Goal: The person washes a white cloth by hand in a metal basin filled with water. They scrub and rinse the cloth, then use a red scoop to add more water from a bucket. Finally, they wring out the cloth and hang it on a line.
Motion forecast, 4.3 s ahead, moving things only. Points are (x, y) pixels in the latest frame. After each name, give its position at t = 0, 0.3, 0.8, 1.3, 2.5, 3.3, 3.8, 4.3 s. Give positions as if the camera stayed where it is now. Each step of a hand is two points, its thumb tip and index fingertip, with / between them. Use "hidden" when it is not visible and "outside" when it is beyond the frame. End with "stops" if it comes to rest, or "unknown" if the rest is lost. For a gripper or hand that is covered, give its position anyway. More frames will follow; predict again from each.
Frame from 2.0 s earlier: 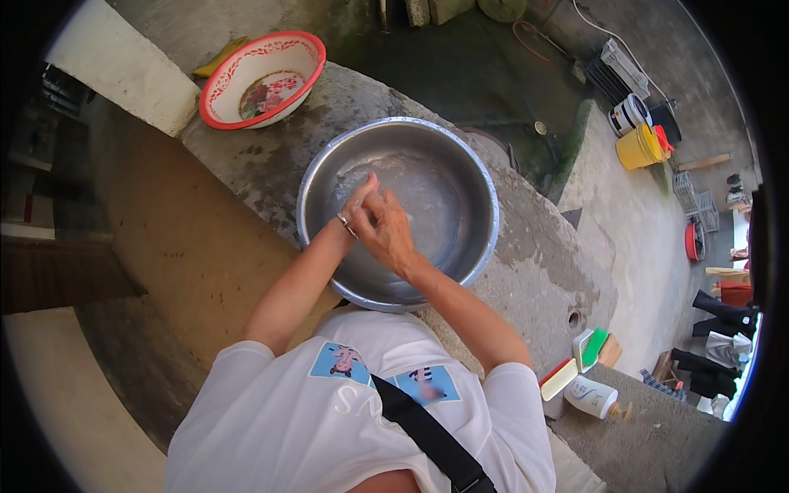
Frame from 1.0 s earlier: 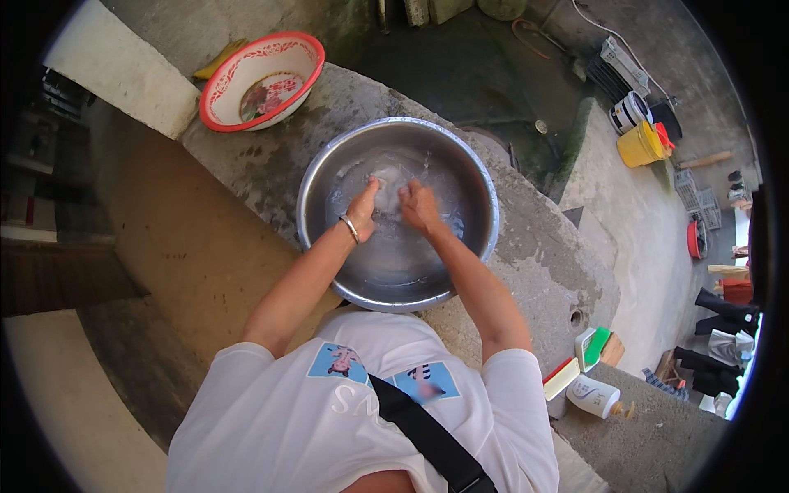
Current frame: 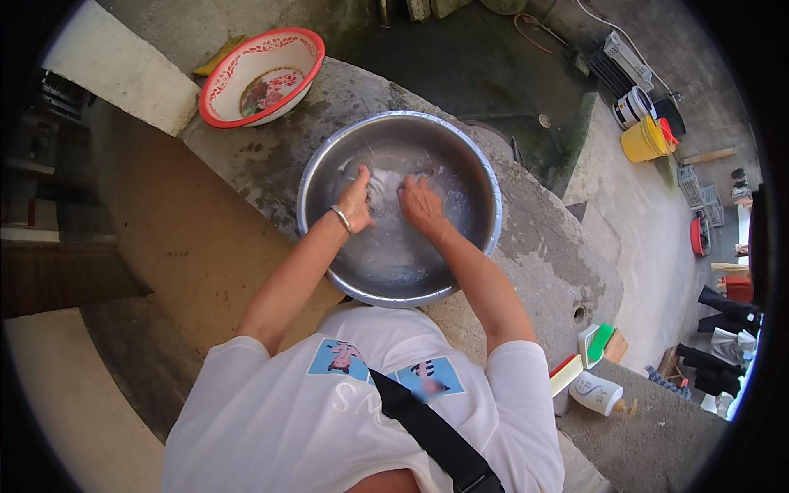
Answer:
left hand: (362, 166)/(371, 180) (377, 166)/(398, 180) (388, 172)/(398, 182) (399, 177)/(392, 171) (377, 190)/(377, 191) (392, 174)/(403, 184) (365, 173)/(361, 178) (378, 168)/(398, 187)
right hand: (400, 190)/(411, 183) (391, 182)/(397, 184) (390, 171)/(392, 187) (408, 160)/(402, 154) (421, 189)/(422, 167) (378, 179)/(382, 194) (406, 191)/(417, 188) (364, 191)/(370, 203)

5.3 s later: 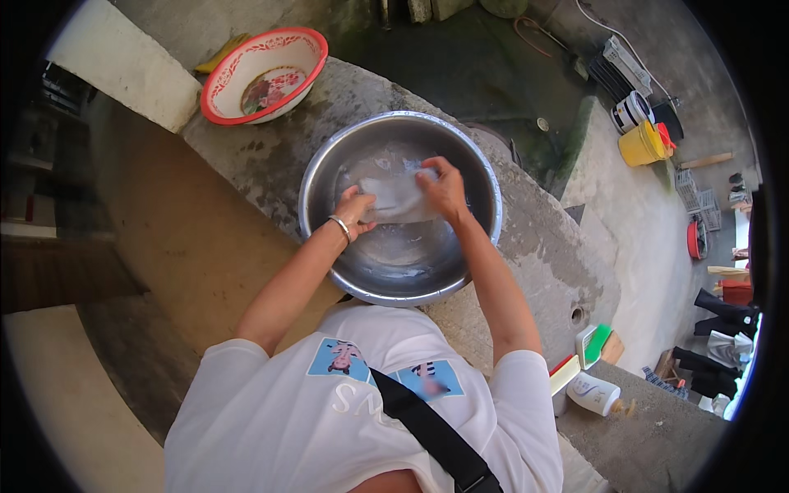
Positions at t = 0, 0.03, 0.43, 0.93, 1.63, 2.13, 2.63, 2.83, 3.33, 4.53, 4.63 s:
white cloth: (394, 195) (402, 194) (383, 219) (390, 213) (403, 200) (400, 218) (404, 202) (405, 202) (394, 191) (389, 186) (375, 179)
left hand: (372, 195)/(363, 188) (371, 194)/(361, 188) (339, 171)/(336, 164) (341, 168)/(343, 159) (368, 188)/(378, 194) (396, 193)/(414, 211) (404, 198)/(421, 202) (399, 190)/(430, 208) (381, 183)/(418, 186) (376, 178)/(419, 174) (368, 175)/(411, 169)
right hand: (423, 177)/(431, 163) (428, 172)/(436, 158) (399, 194)/(394, 185) (406, 187)/(399, 178) (429, 177)/(427, 171) (377, 258)/(370, 252) (441, 159)/(410, 167) (434, 175)/(402, 175) (405, 211)/(409, 204) (409, 201)/(411, 204) (413, 199)/(412, 202)

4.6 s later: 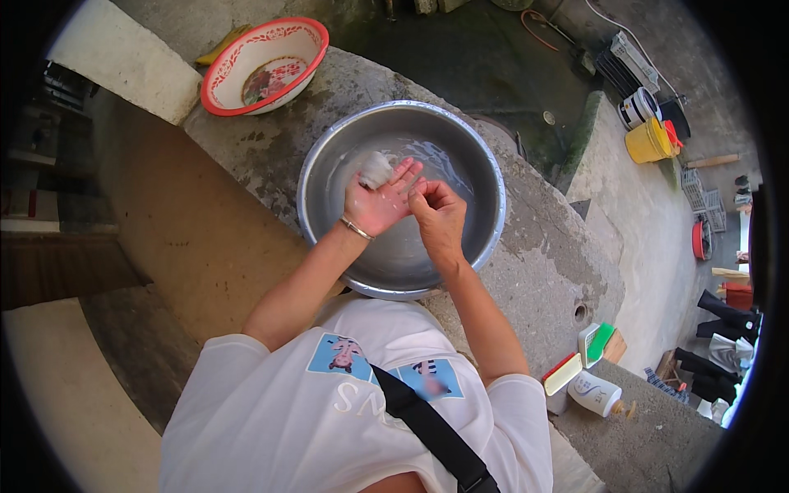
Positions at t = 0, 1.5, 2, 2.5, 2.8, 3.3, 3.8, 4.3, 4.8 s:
white cloth: (376, 170) (354, 168) (359, 162) (380, 164) (422, 199) (417, 185) (438, 190) (394, 169) (359, 155)
left hand: (369, 166)/(412, 160) (346, 167)/(368, 154) (349, 157)/(380, 145) (393, 167)/(408, 159) (436, 205)/(439, 214) (433, 204)/(422, 208) (437, 187)/(445, 198) (434, 201)/(425, 203) (352, 175)/(339, 153)
right hand: (414, 190)/(413, 194) (444, 169)/(449, 170) (433, 185)/(438, 183) (432, 150)/(412, 156) (421, 150)/(405, 133) (426, 145)/(415, 148) (462, 119)/(435, 137) (433, 135)/(421, 156) (480, 190)/(508, 175)

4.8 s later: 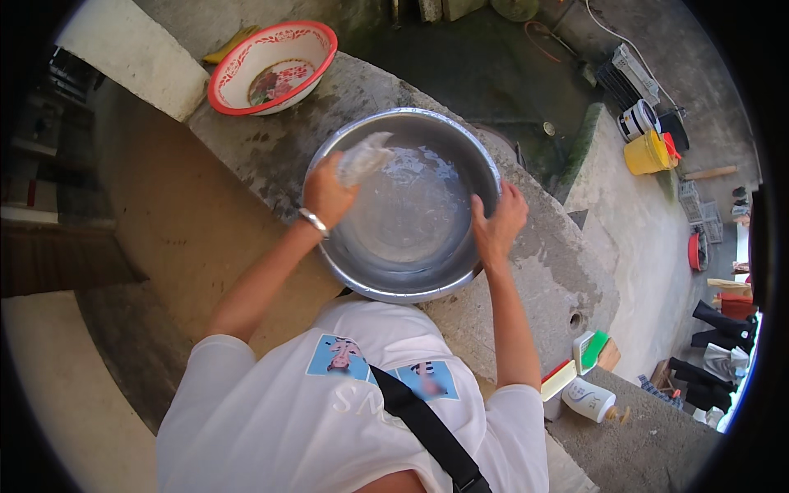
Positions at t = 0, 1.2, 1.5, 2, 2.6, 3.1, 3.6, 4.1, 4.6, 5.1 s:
white cloth: (362, 159) (432, 78) (453, 90) (475, 71) (445, 164) (495, 361) (480, 488) outside stops
metal basin: (403, 205) (523, 112) (523, 50) (584, 91) (515, 264) (474, 410) (458, 471) outside outside outside
left hand: (355, 178)/(342, 157) (445, 101)/(443, 106) (464, 105)/(461, 107) (486, 98)/(483, 104) (439, 190)/(434, 189) (480, 346)/(513, 341) (476, 492)/(471, 483) outside outside outside
right hand: (479, 196)/(507, 183) (610, 133)/(610, 136) (554, 1)/(556, 5) (665, 127)/(663, 119) (517, 337)/(527, 327) (425, 446)/(437, 443) outside outside outside outside

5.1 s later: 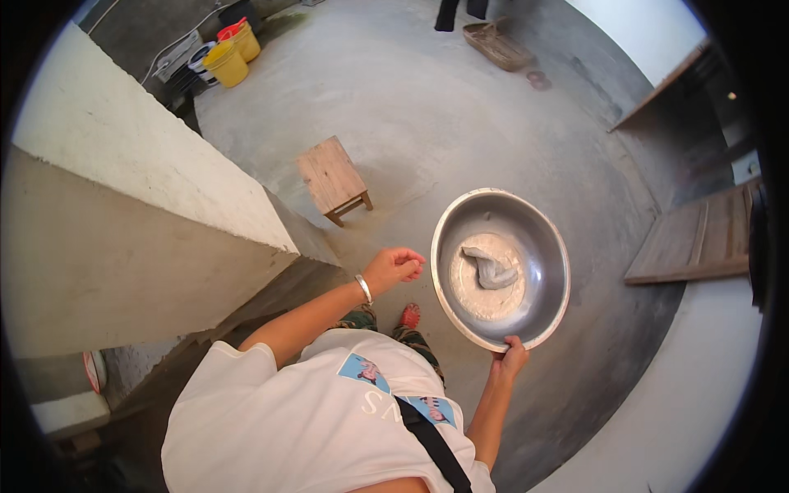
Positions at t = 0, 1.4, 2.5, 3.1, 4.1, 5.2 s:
metal basin: (499, 270) (372, 37) (287, 13) (221, 45) (224, 32) (229, 30)
left hand: (418, 262)/(422, 262) (365, 46)/(367, 57) (280, 21)/(282, 24) (232, 44)/(234, 45) (242, 31)/(244, 35) (247, 26)/(248, 28)
right hand: (507, 339)/(515, 329) (417, 35)/(414, 31) outside (310, 2)/(312, 1) (263, 26)/(262, 26) (258, 25)/(258, 26)

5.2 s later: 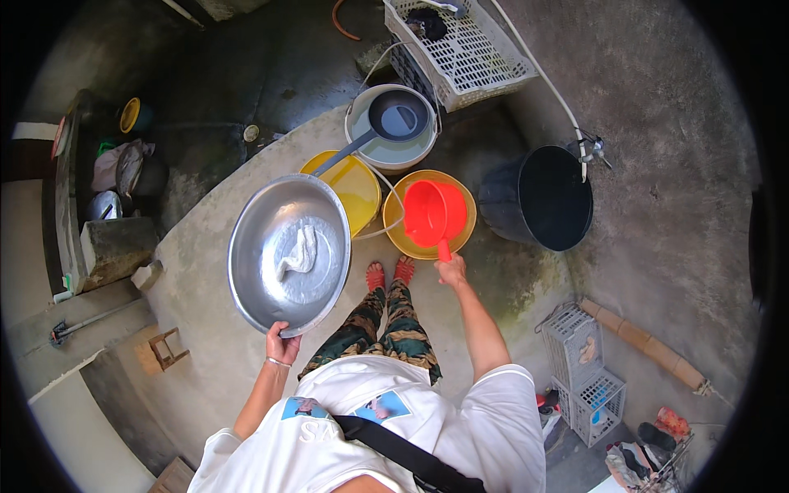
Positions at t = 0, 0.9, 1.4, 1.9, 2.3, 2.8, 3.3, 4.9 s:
metal basin: (290, 255) (251, 288) (300, 264) (422, 221) stops
red plastic scoop: (434, 213) (325, 160) (432, 167) (574, 206) (581, 201) (559, 209) (560, 211) (507, 184)
left hand: (286, 322)/(288, 317) (268, 343)/(272, 331) (296, 327)/(297, 325) (387, 266)/(386, 265) (396, 256)/(393, 255) (390, 258)/(370, 254) (401, 289)/(383, 273) (410, 272)/(395, 259)
right hand: (439, 263)/(444, 260) (344, 225)/(349, 220) (430, 237)/(432, 232) (542, 249)/(548, 248) (560, 250)/(571, 249) (544, 244)/(545, 245) (544, 257)/(542, 252) (521, 246)/(524, 235)

